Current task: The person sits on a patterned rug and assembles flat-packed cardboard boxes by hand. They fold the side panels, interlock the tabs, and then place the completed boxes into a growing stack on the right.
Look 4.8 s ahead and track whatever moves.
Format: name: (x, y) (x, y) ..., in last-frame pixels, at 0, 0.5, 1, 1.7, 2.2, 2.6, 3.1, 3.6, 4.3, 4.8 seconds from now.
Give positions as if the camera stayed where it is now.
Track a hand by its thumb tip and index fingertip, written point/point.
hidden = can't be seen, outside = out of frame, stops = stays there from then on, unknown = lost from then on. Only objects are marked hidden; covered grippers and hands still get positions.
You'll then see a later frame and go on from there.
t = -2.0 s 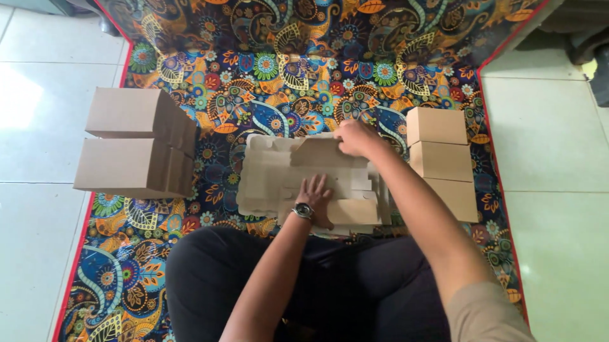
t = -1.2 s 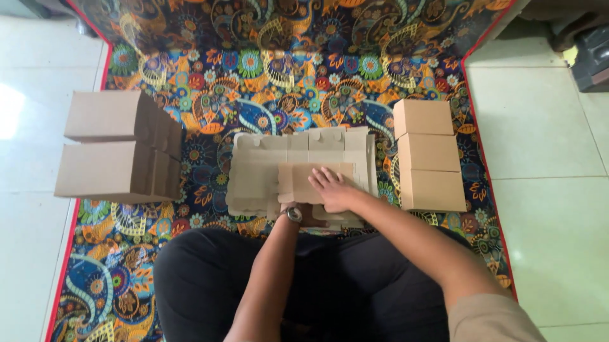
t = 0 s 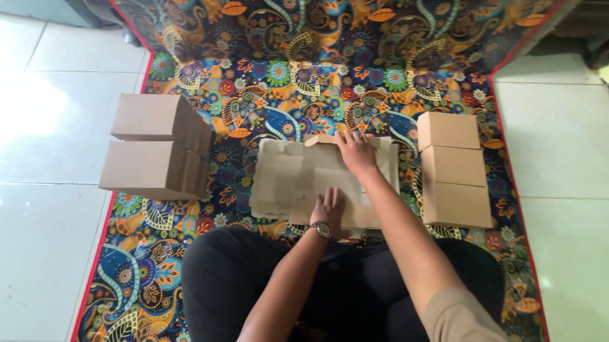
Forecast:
flat brown cardboard box blank: (339, 182) (336, 180) (335, 178) (336, 178) (340, 174) (343, 148) (332, 152) (332, 154) (336, 159) (337, 159)
left hand: (350, 236)/(341, 198) (351, 236)/(342, 196) (350, 236)/(342, 195) (351, 232)/(342, 194) (358, 223)/(345, 192) (348, 192)/(352, 190) (337, 200)/(337, 187) (336, 193)/(338, 181) (343, 207)/(341, 186) (347, 207)/(343, 179)
right hand: (342, 139)/(336, 134) (338, 143)/(330, 131) (306, 127)/(321, 132) (324, 144)/(337, 128) (361, 124)/(367, 118) (375, 129)/(384, 125) (370, 195)/(373, 194) (351, 214)/(348, 198) (377, 180)/(385, 171) (354, 198)/(347, 188)

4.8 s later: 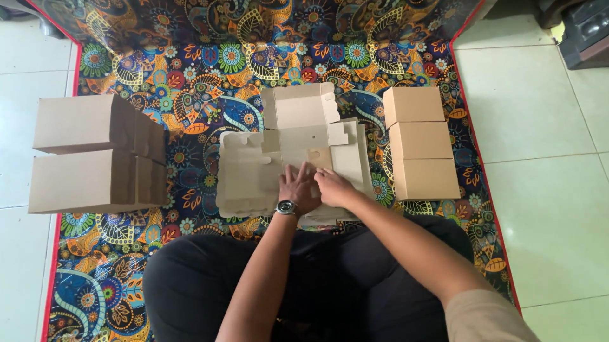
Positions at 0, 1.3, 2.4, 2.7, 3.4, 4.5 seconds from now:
flat brown cardboard box blank: (304, 152) (301, 151) (296, 145) (302, 116) (310, 179) (308, 184)
left hand: (320, 200)/(314, 172) (320, 205)/(312, 176) (322, 216)/(322, 176) (335, 179)/(323, 163) (314, 202)/(307, 174) (309, 206)/(303, 175)
right hand: (326, 190)/(318, 181) (332, 154)/(323, 134) (316, 139)/(323, 142) (325, 117)/(325, 115) (335, 165)/(348, 157) (333, 137)/(336, 126)

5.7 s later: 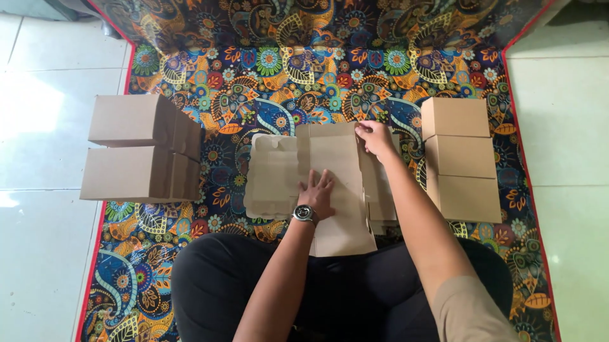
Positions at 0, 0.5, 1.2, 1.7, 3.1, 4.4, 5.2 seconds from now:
flat brown cardboard box blank: (335, 188) (335, 187) (335, 166) (335, 163) (334, 163) (336, 171) (337, 178)
left hand: (334, 214)/(333, 182) (334, 214)/(334, 185) (304, 189)/(297, 191) (331, 189)/(324, 177) (311, 197)/(311, 199) (339, 210)/(314, 163) (349, 182)/(324, 178)
right hand: (356, 130)/(359, 125) (358, 125)/(363, 123) (357, 195)/(374, 182) (364, 193)/(369, 186) (355, 203)/(366, 193) (362, 206)/(366, 203) (361, 213)/(368, 212)

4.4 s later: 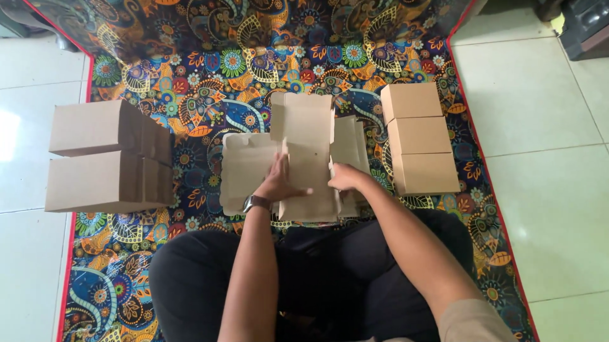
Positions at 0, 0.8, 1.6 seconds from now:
flat brown cardboard box blank: (306, 157) (307, 163) (303, 184)
left hand: (312, 192)/(285, 152) (318, 164)/(296, 166) (283, 157)/(286, 152)
right hand: (333, 187)/(337, 185) (333, 193)/(340, 192) (340, 200)/(344, 204)

